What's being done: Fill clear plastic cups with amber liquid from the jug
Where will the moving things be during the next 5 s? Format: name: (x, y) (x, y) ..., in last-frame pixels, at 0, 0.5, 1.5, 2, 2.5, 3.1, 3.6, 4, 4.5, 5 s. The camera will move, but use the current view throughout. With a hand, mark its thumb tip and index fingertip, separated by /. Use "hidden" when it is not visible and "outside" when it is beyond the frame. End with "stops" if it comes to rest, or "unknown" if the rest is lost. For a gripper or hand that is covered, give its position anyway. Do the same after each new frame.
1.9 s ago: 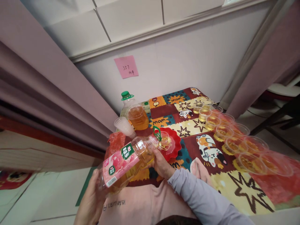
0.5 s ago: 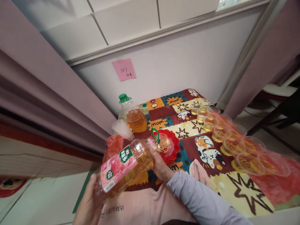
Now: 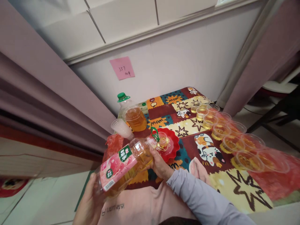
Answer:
open oil jug with pink label: (127, 164) (128, 163) (120, 163) (118, 164) (115, 165) (116, 166) (119, 165) (121, 165) (124, 166) (122, 168)
clear plastic cup: (163, 142) (163, 142) (163, 142) (161, 142) (161, 141) (176, 110) (183, 109) (185, 109) (184, 111) (185, 113)
left hand: (100, 171)/(109, 163) (102, 170)/(109, 163) (127, 176)/(106, 149) (126, 177)/(102, 154) (123, 175)/(99, 155) (124, 173)/(99, 154) (126, 173)/(99, 156) (126, 173)/(102, 157) (130, 176)/(103, 159) (130, 181)/(101, 163)
right hand: (150, 146)/(140, 146) (150, 148)/(145, 139) (108, 188)/(121, 148) (159, 145)/(159, 131) (158, 144)/(155, 133) (176, 113)/(173, 103) (182, 110)/(181, 103) (182, 110)/(184, 105) (177, 107)/(180, 102) (119, 130)/(117, 126)

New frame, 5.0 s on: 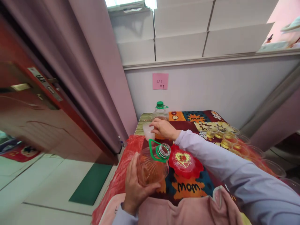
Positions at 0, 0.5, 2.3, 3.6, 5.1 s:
open oil jug with pink label: (153, 166) (153, 168) (152, 167) (155, 161) (160, 164)
clear plastic cup: hidden (147, 130) (161, 120) (188, 157) (191, 160)
stack of clear plastic cups: (149, 131) (149, 136) (159, 132) stops
left hand: (158, 183)/(136, 155) (159, 187)/(137, 157) (159, 183)/(136, 155) (162, 175)/(140, 149) (138, 164)/(129, 151)
right hand: (152, 131)/(149, 127) (149, 134)/(151, 134) (163, 122)/(164, 122) (185, 157)/(189, 146) (172, 175)/(173, 145)

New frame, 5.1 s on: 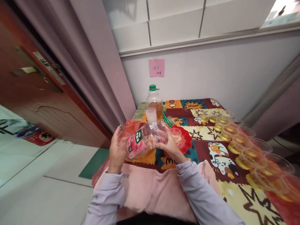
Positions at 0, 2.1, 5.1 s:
open oil jug with pink label: (146, 138) (138, 140) (141, 139)
left hand: (125, 135)/(120, 127) (123, 145)/(124, 139) unknown
right hand: (155, 145)/(161, 124) (156, 140)/(160, 128) (160, 137)/(159, 131)

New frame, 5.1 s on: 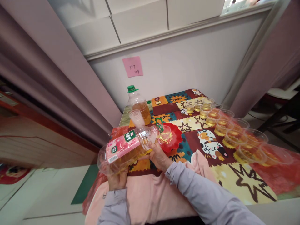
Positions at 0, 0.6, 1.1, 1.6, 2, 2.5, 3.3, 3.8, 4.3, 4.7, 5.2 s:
right hand: (148, 142)/(147, 135) (148, 142)/(147, 135) (148, 141)/(147, 135) (148, 141)/(147, 135) (148, 141)/(147, 135) (148, 141)/(147, 135) (148, 141)/(148, 135) (149, 141)/(147, 135) (146, 143)/(150, 133) (141, 149)/(151, 133) (147, 144)/(148, 133)

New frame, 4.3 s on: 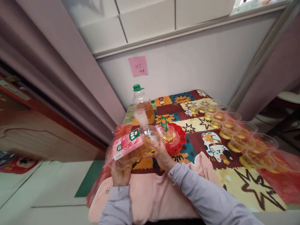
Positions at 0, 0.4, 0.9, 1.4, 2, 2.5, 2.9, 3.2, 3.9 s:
open oil jug with pink label: (136, 144) (135, 148) (133, 148) (131, 147) (129, 148) (129, 148) (129, 148) (129, 148) (132, 147)
clear plastic cup: (170, 134) (170, 134) (170, 134) (168, 133) (168, 133) (168, 132) (195, 108) stops
left hand: (115, 156)/(119, 147) (104, 163)/(117, 149) (112, 159)/(115, 150) (109, 159)/(114, 150) stops
right hand: (151, 142)/(154, 132) (145, 147)/(155, 132) (151, 142)/(152, 132) (162, 127)/(165, 122) (166, 136)/(168, 124) (166, 133)/(169, 124) (190, 114)/(194, 107) (193, 115)/(198, 109) (189, 110)/(194, 105)

